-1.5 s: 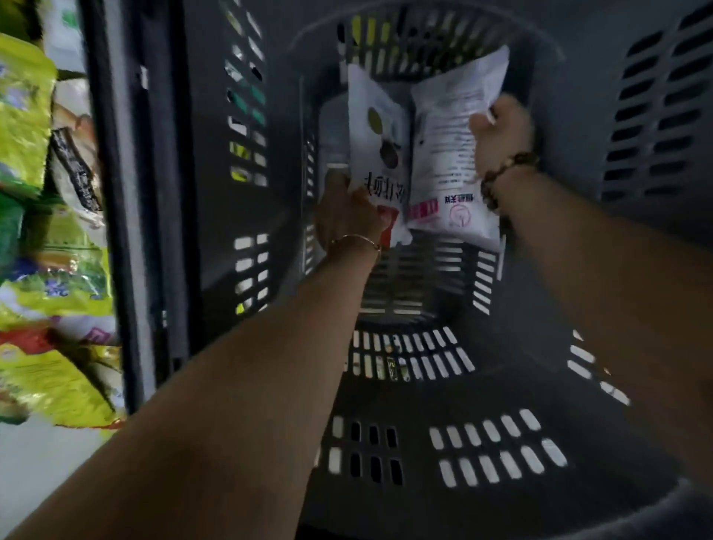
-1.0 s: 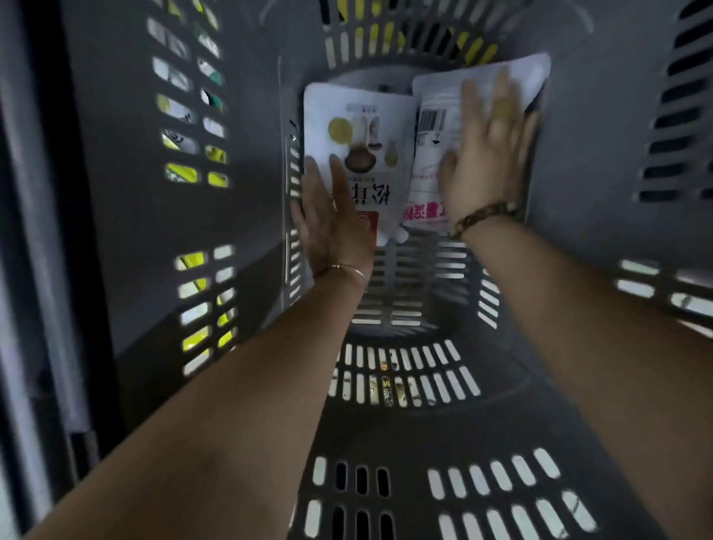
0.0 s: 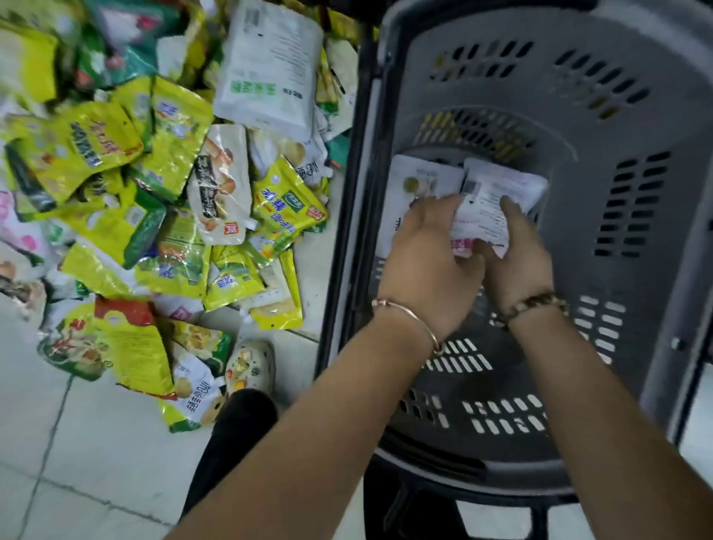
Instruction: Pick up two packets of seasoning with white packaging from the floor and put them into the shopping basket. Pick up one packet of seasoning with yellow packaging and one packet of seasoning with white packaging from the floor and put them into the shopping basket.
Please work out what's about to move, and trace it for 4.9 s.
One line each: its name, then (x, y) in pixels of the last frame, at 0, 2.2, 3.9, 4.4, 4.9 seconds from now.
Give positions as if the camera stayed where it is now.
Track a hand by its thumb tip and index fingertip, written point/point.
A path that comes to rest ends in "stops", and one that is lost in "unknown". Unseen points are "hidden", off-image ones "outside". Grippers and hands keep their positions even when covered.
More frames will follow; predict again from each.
yellow spouted pouch with green base: (123, 223) (96, 255) (406, 284) (406, 268) (404, 258)
cream mushroom seasoning pouch with black label: (219, 184) (202, 221) (469, 292) (474, 285) (471, 286)
left hand: (473, 247)/(459, 189) (86, 267)/(78, 267) (391, 298)/(387, 294) (401, 316)/(408, 274) (432, 315)/(423, 279)
right hand: (479, 235)/(506, 192) (244, 219)/(233, 221) (482, 296)/(478, 287) (448, 316)/(453, 278) (462, 310)/(478, 273)

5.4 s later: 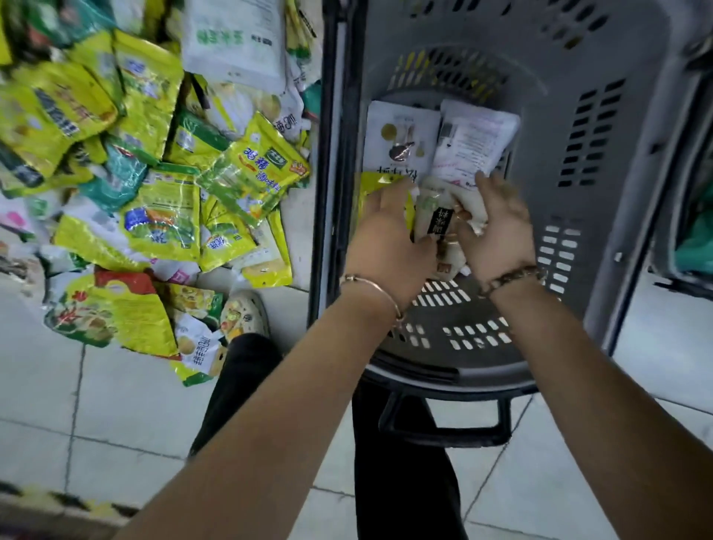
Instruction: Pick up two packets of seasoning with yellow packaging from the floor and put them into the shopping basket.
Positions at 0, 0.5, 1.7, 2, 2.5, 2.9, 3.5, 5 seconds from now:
yellow packet with red ends: (134, 314) (134, 314) (145, 301) (150, 306) (151, 314) (163, 295) (63, 314) (395, 226)
yellow-green spouted pouch with blue and orange label: (162, 214) (162, 214) (165, 215) (155, 222) (179, 249) (200, 255) (167, 260) (463, 236)
left hand: (423, 228)/(410, 168) (147, 313)/(112, 271) (143, 305)/(94, 307) (132, 305)/(114, 316) (133, 320)/(131, 315) (143, 296)/(146, 300) outside/(28, 331) (381, 217)/(370, 217)
right hand: (463, 217)/(481, 168) (212, 271)/(205, 208) (179, 203)/(201, 205) (157, 205)/(187, 209) (185, 231)/(226, 208) (209, 239)/(243, 216) (195, 231)/(232, 193) (463, 228)/(477, 222)

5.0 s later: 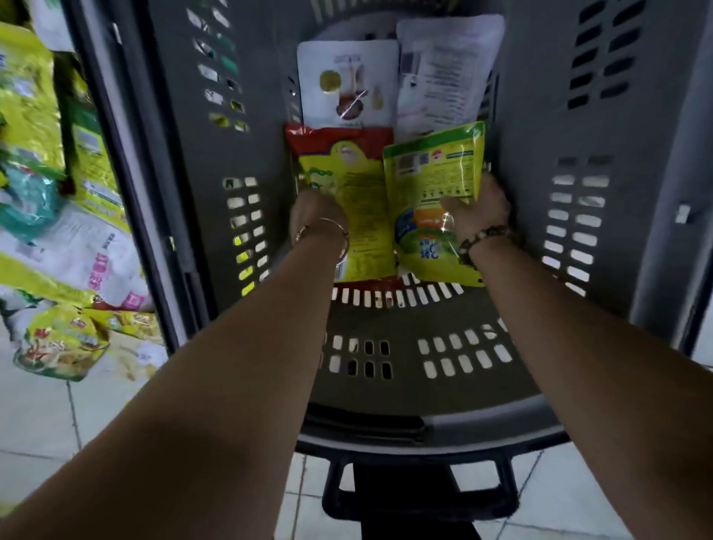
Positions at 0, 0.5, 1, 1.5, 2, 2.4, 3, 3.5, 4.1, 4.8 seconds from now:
yellow packet with red ends: (348, 206) (342, 195) (341, 145) stops
yellow-green spouted pouch with blue and orange label: (437, 206) (436, 195) (414, 193) stops
yellow-green chicken bouillon packet with cartoon chicken: (166, 162) (166, 162) (166, 162) (166, 162) (166, 162) (166, 162) (172, 163) (137, 198) (90, 309) (33, 313)
small yellow seasoning packet with blue lettering: (173, 254) (173, 254) (173, 254) (173, 254) (173, 254) (173, 254) (173, 254) (173, 254) (184, 240) (171, 244)
left hand: (324, 198)/(315, 200) (335, 215)/(343, 153) (358, 229)/(343, 162) (378, 210)/(361, 132) outside (38, 339)/(16, 301) (131, 244)/(126, 227) (100, 227)/(90, 213) (97, 297)/(88, 303) (29, 295)/(34, 303)
right hand: (440, 195)/(462, 181) (429, 234)/(416, 172) (445, 243)/(420, 199) (420, 217)/(439, 143) outside (108, 275)/(120, 226) (196, 166)/(214, 184) (165, 201)/(163, 192) (165, 228)/(191, 208) (169, 243)/(181, 216)

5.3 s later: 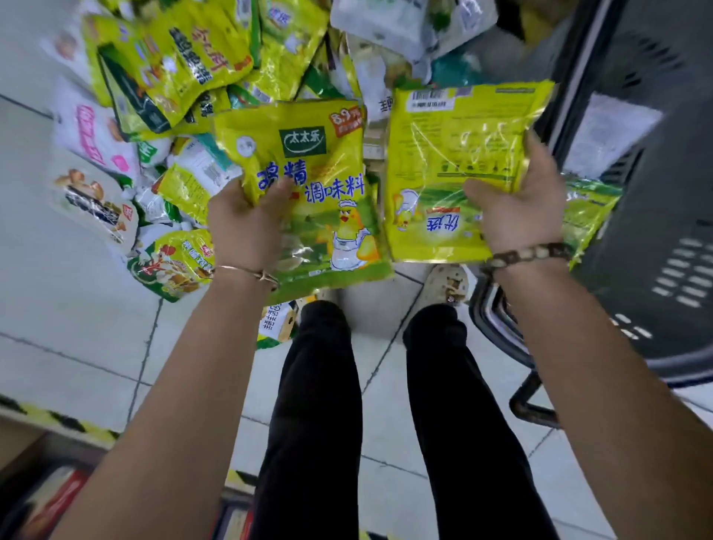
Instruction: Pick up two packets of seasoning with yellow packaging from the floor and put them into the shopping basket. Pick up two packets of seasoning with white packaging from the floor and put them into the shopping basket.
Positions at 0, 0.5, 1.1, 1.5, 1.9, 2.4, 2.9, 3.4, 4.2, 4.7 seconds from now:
yellow-green chicken bouillon packet with cartoon chicken: (306, 195) (700, 168) (544, 215) (533, 225) (558, 225) stops
small yellow seasoning packet with blue lettering: (459, 173) outside (592, 230) (566, 233) (574, 231) stops
white starch packet with pink lettering: (206, 165) (206, 165) (206, 165) (206, 165) (206, 165) (206, 165) (206, 165) (206, 165) (248, 185) (254, 187)
cream spouted pouch with gold bands: (348, 228) (348, 228) (348, 228) (348, 228) (348, 228) (348, 228) (348, 228) (348, 228) (346, 192) (339, 191)
left hand: (287, 174)/(279, 195) (589, 171)/(562, 165) (510, 225)/(491, 224) (500, 227)/(487, 209) (493, 240)/(516, 198) (507, 236)/(517, 194) (646, 194)/(645, 124) (324, 195)/(291, 144) (262, 206)/(227, 201) (237, 176)/(226, 195)
right hand: (460, 179)/(512, 129) outside (599, 230)/(616, 208) (565, 244)/(588, 231) (563, 260)/(553, 211) (544, 252)/(564, 203) (602, 201)/(651, 151) (413, 188)/(439, 122) (353, 200)/(373, 184) (336, 177)/(362, 179)

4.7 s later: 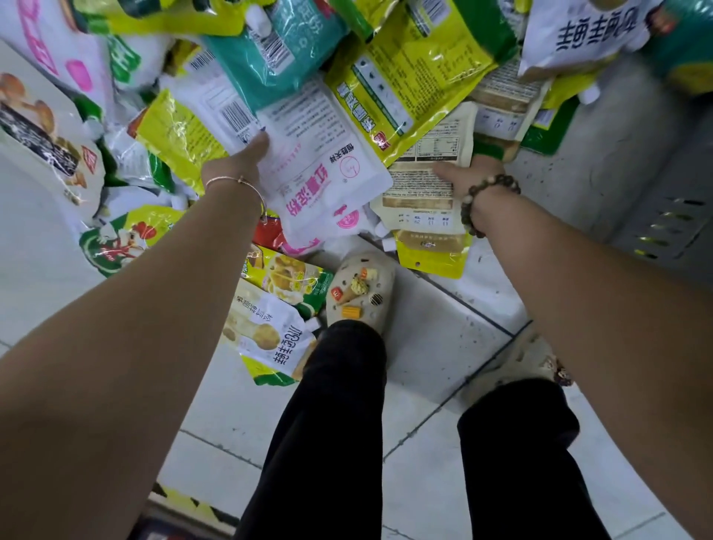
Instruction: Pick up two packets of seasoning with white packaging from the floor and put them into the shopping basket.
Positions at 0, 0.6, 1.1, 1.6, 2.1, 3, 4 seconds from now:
white starch packet with pink lettering: (295, 150) (306, 228) (544, 225) hidden outside outside outside
cream spouted pouch with gold bands: (426, 178) (511, 234) outside hidden outside outside outside
left hand: (274, 127)/(250, 156) (272, 214)/(269, 214) unknown
right hand: (431, 156)/(465, 165) (563, 216)/(550, 204) unknown

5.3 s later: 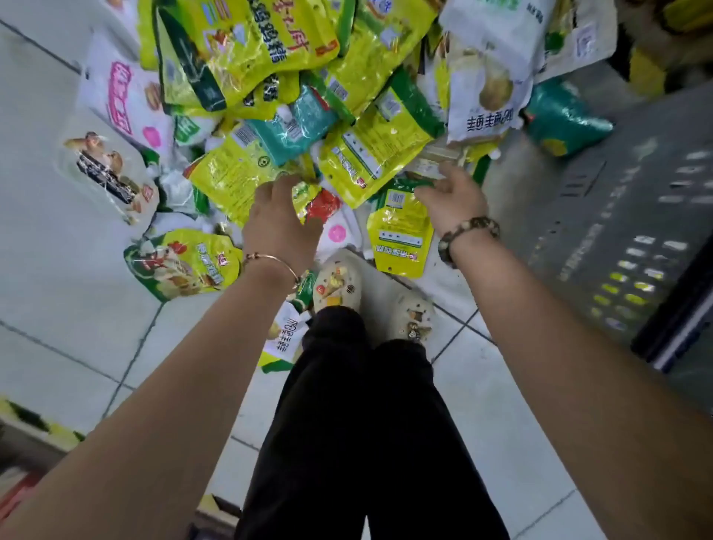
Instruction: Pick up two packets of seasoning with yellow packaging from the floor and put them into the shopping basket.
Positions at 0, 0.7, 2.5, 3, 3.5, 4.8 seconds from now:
yellow packet with red ends: (251, 173) (259, 186) outside outside (680, 203) (640, 189)
yellow spouted pouch with green base: (377, 139) (382, 125) hidden outside outside outside
left hand: (315, 214)/(297, 174) (255, 184)/(213, 192) outside outside outside (680, 202)/(698, 150)
right hand: (416, 184)/(434, 164) (379, 132)/(409, 151) unknown

